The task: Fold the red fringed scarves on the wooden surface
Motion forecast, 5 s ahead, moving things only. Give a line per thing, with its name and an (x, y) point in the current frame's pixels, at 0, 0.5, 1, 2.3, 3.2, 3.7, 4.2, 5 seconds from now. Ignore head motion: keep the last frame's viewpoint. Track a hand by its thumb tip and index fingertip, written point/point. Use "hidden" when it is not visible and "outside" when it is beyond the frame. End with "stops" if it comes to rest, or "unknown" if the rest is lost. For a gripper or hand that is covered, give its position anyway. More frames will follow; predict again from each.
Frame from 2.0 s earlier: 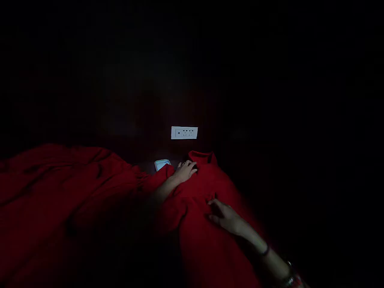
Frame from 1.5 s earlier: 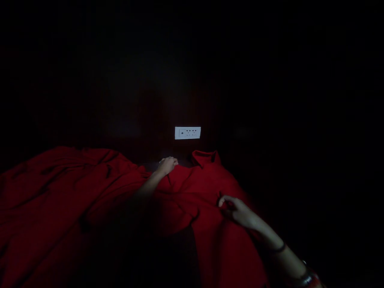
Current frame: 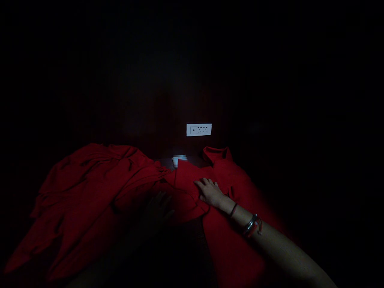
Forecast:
red fringed scarf: (210, 214) (210, 219) (213, 219) (211, 212) (218, 221) (216, 224) stops
left hand: (168, 209)/(171, 198) (159, 209)/(169, 204) (161, 203)/(167, 195) (170, 171)/(172, 165) unknown
right hand: (201, 195)/(194, 182) (196, 198)/(193, 188) (204, 193)/(200, 192) (213, 185)/(206, 175) (222, 190)/(221, 189) (227, 196)/(219, 199) unknown

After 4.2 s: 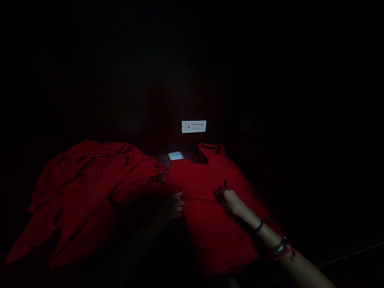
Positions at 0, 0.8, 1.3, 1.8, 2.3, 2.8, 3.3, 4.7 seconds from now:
red fringed scarf: (209, 214) (207, 215) (206, 213) (204, 213) (202, 213) (201, 213) (187, 195) (189, 196)

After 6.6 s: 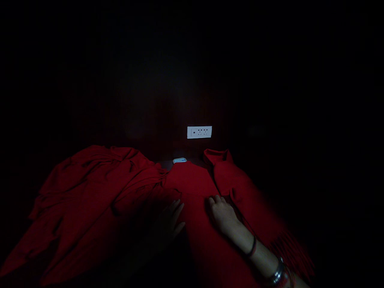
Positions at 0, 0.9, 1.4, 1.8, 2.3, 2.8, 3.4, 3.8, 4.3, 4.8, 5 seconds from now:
red fringed scarf: (207, 222) (212, 225) (213, 225) (212, 226) (215, 227) (216, 230) (216, 223) (216, 226) (210, 220) (211, 225) (210, 224)
left hand: (180, 222)/(182, 206) (180, 220)/(186, 208) (182, 221)/(186, 206) (181, 221)/(186, 206) (180, 218)/(183, 206) (176, 212)/(179, 200) (178, 184)/(179, 172) (174, 185)/(180, 177) (163, 183)/(164, 183) (190, 199)/(193, 189) (188, 196)/(189, 185)
right hand: (214, 207)/(209, 203) (213, 187)/(211, 186) (204, 191)/(201, 189) (204, 194)/(203, 193) (212, 199)/(210, 194) (215, 212)/(211, 215) (216, 198)/(214, 202) (211, 192)/(210, 187) (212, 178)/(210, 171) (217, 234)/(215, 211) (221, 220)/(212, 201)

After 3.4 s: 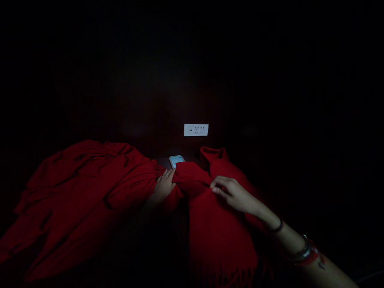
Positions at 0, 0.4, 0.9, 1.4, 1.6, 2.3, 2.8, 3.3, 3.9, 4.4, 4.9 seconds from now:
left hand: (174, 181)/(175, 169) (170, 181)/(176, 174) (159, 179)/(160, 180) (186, 195)/(189, 185) (184, 192)/(185, 182) (186, 220)/(191, 203) (157, 209)/(159, 197) (160, 201)/(162, 193) (176, 197)/(182, 189) (176, 196)/(179, 188) (176, 195)/(179, 186)
right hand: (211, 191)/(210, 195) (207, 187)/(206, 183) (208, 175)/(206, 168) (212, 227)/(210, 206) (216, 214)/(208, 196) (207, 203)/(203, 201) (185, 195)/(186, 181) (182, 201)/(180, 184) (222, 220)/(212, 199) (213, 198)/(206, 189) (207, 246)/(200, 210)

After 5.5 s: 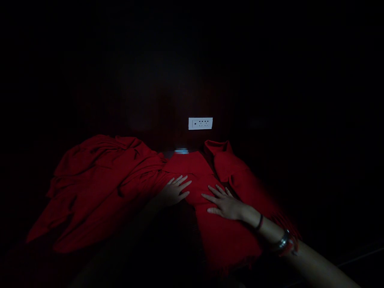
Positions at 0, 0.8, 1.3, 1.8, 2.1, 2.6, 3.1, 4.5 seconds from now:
red fringed scarf: (216, 210) (213, 210) (213, 210) (197, 202) (196, 198) (199, 194) (206, 201) (211, 206)
left hand: (188, 193)/(191, 182) (185, 195)/(187, 181) (177, 189)/(179, 177) (124, 179)/(127, 173) (134, 190)/(138, 177) (138, 190)/(147, 175) (137, 183)/(145, 177) (174, 197)/(179, 195)
right hand: (207, 212)/(203, 194) (201, 208)/(201, 191) (192, 191)/(196, 178) (151, 179)/(151, 165) (159, 163)/(152, 163) (187, 115)/(183, 110) (203, 156)/(201, 147) (198, 178)/(197, 177)

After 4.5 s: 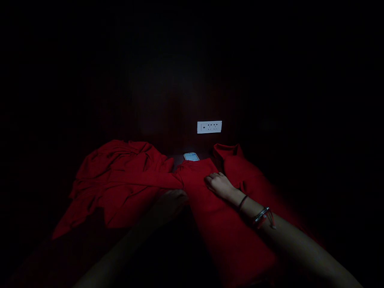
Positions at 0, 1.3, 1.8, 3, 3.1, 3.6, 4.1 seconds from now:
left hand: (183, 203)/(188, 201) (186, 190)/(179, 174) (150, 171)/(148, 170) (191, 196)/(191, 183) (192, 197)/(189, 178) (187, 187)/(188, 174) (186, 187)/(192, 177)
right hand: (207, 183)/(207, 182) (206, 180)/(204, 180) (213, 181)/(206, 174) (222, 210)/(220, 206) (223, 207)/(218, 208) (232, 200)/(231, 206) (222, 215)/(220, 210)

